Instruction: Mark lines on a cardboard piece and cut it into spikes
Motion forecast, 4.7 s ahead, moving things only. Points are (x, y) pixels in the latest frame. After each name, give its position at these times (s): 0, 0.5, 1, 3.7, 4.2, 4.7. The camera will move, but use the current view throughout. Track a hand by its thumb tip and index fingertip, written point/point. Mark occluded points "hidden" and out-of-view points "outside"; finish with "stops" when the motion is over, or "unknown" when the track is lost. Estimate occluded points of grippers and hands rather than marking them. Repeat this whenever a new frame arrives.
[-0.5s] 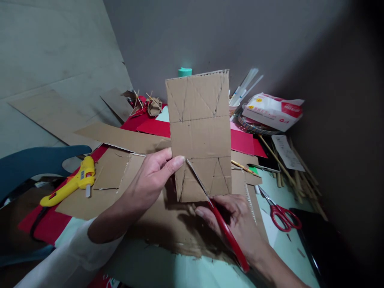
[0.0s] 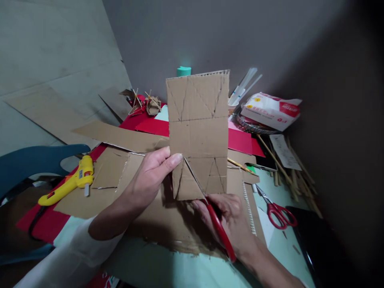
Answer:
marked cardboard piece: (199, 138) (203, 139) (203, 140) (218, 152) (211, 150) (208, 143)
large red-handled scissors: (209, 206) (214, 209) (212, 209) hidden hidden (219, 204)
left hand: (186, 155)/(183, 166) (187, 157)/(189, 167) (188, 158)/(190, 169) (203, 188)/(198, 202) (202, 185)/(196, 197) (201, 178)/(196, 184)
right hand: (194, 199)/(209, 223) (191, 207)/(205, 226) (194, 203)/(200, 222) unknown

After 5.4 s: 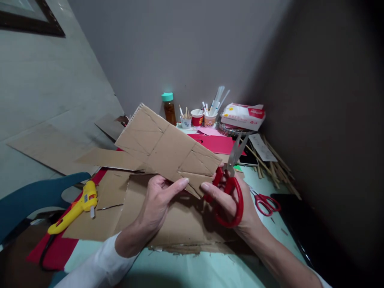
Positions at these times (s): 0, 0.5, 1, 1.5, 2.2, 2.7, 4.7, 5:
marked cardboard piece: (170, 152) (171, 151) (170, 152) (172, 155) (147, 143) (147, 143) (180, 157) (179, 156)
large red-handled scissors: (228, 176) (227, 175) (229, 178) (229, 175) (214, 192) (212, 191) hidden hidden
left hand: (190, 177)/(191, 175) (176, 170)/(174, 182) (175, 169)/(175, 182) (176, 169)/(169, 183) (157, 155)/(144, 166) (157, 157)/(143, 170) (185, 180)/(182, 192) (183, 178)/(182, 191)
right hand: (200, 181)/(212, 179) (203, 182)/(215, 169) (203, 185)/(219, 163) (204, 183)/(220, 168) (207, 197)/(205, 187) (202, 202)/(202, 192) unknown

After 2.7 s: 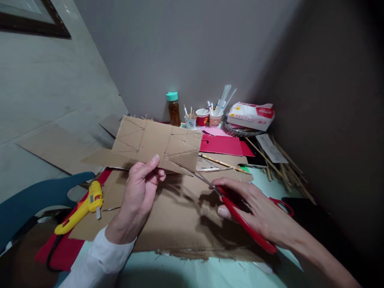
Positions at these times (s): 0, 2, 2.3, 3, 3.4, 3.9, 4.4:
marked cardboard piece: (155, 144) (189, 159) (187, 157) (186, 156) (186, 154) (153, 141) (181, 157)
large red-handled scissors: (222, 194) hidden hidden (211, 207) (211, 206) (220, 198) (251, 178)
left hand: (164, 158)/(150, 172) (194, 183)/(192, 196) (191, 180)/(191, 194) (190, 178)/(184, 191) (193, 178)/(178, 190) (166, 157)/(159, 174) (190, 176)/(188, 187)

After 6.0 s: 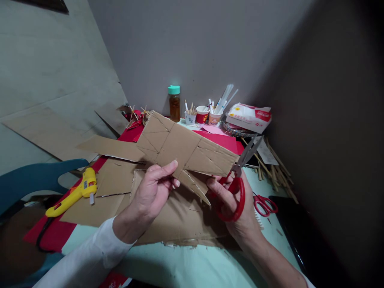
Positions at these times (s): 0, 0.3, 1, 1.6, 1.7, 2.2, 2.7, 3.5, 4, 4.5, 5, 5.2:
marked cardboard piece: (179, 148) (184, 148) (167, 140) (167, 138) (166, 139) (181, 153) (191, 158) (193, 158) (195, 156) (188, 143) (187, 145) (185, 145)
large red-handled scissors: (235, 174) (237, 179) (239, 171) (225, 185) (224, 188) (217, 210) (217, 216) (216, 213) (215, 215) (212, 212) (209, 210) (210, 208)
small triangular cardboard scrap: (202, 182) (204, 189) (208, 185) (198, 206) (198, 206) hidden hidden hidden hidden hidden hidden hidden
left hand: (181, 163)/(165, 175) (184, 167)/(163, 177) (164, 151)/(162, 150) (163, 150)/(163, 149) (162, 149)/(161, 151) (173, 157)/(176, 164) (180, 161)/(174, 182) (182, 178)/(180, 191) (184, 179)/(180, 192) (182, 175)/(186, 186) (183, 179)/(187, 191) (184, 178)/(188, 192)
right hand: (208, 179)/(221, 169) (212, 181)/(218, 167) (215, 177)/(224, 167) (210, 187)/(217, 184) (209, 191)/(216, 189) (202, 218)/(210, 216) (197, 217)/(190, 210) (197, 215)/(190, 211) (189, 218)/(182, 210) (191, 233)/(190, 213) (193, 229)/(189, 189) (197, 227)/(188, 190)

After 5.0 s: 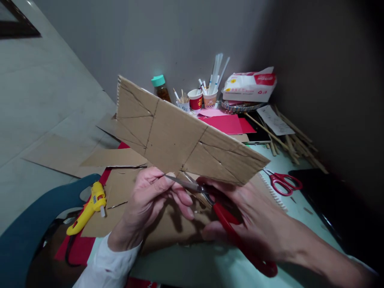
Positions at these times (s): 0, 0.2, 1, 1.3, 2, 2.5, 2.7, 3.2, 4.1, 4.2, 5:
marked cardboard piece: (172, 138) (170, 139) (175, 142) (170, 139) (179, 150) (173, 149) (175, 147) (176, 145) (162, 139) (160, 145) (152, 141)
large red-handled scissors: (216, 204) (216, 203) (220, 200) (219, 195) (227, 206) (224, 204) (221, 202) (221, 201) (223, 203) (223, 204) (221, 201)
left hand: (175, 178)/(182, 191) (176, 177)/(184, 193) (183, 174)/(187, 199) (172, 171)/(171, 200) (174, 178)/(175, 202) (174, 178)/(170, 215) (173, 176)/(168, 207) (175, 176)/(168, 207) (178, 176)/(183, 204) (177, 178)/(183, 208) (168, 172)/(178, 206)
right hand: (203, 228)/(190, 186) (206, 225)/(188, 187) (198, 215)/(202, 214) (202, 223)/(210, 210) (205, 215)/(205, 209) (207, 216)/(225, 225) (201, 212)/(235, 225) (199, 210)/(233, 221) (206, 207)/(212, 219) (208, 208)/(209, 218) (204, 212)/(216, 223)

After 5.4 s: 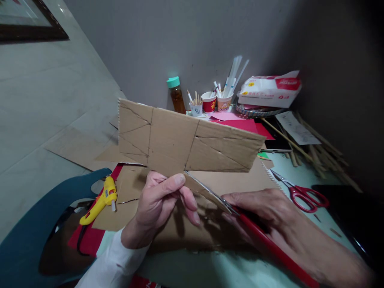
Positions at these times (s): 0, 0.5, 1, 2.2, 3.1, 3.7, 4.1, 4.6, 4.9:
marked cardboard piece: (171, 142) (178, 142) (207, 179) (186, 146) (188, 149) (186, 147) (161, 135) (177, 142) (188, 145)
large red-handled scissors: (239, 214) (239, 212) (238, 209) (237, 210) (239, 214) (239, 214) (241, 211) (232, 212) (232, 211)
left hand: (188, 175)/(194, 207) (188, 173)/(195, 194) (195, 188)/(192, 186) (179, 177)/(176, 208) (181, 178)/(173, 208) (189, 174)/(183, 204) (165, 160)/(154, 184) (172, 166)/(168, 189) (181, 174)/(182, 189)
right hand: (228, 211)/(238, 242) (226, 214)/(246, 238) (234, 210)/(243, 234) (224, 223)/(230, 232) (220, 216)/(241, 244) (237, 216)/(242, 239) (232, 214)/(244, 238) (217, 243)/(229, 241) (224, 231)/(225, 233)

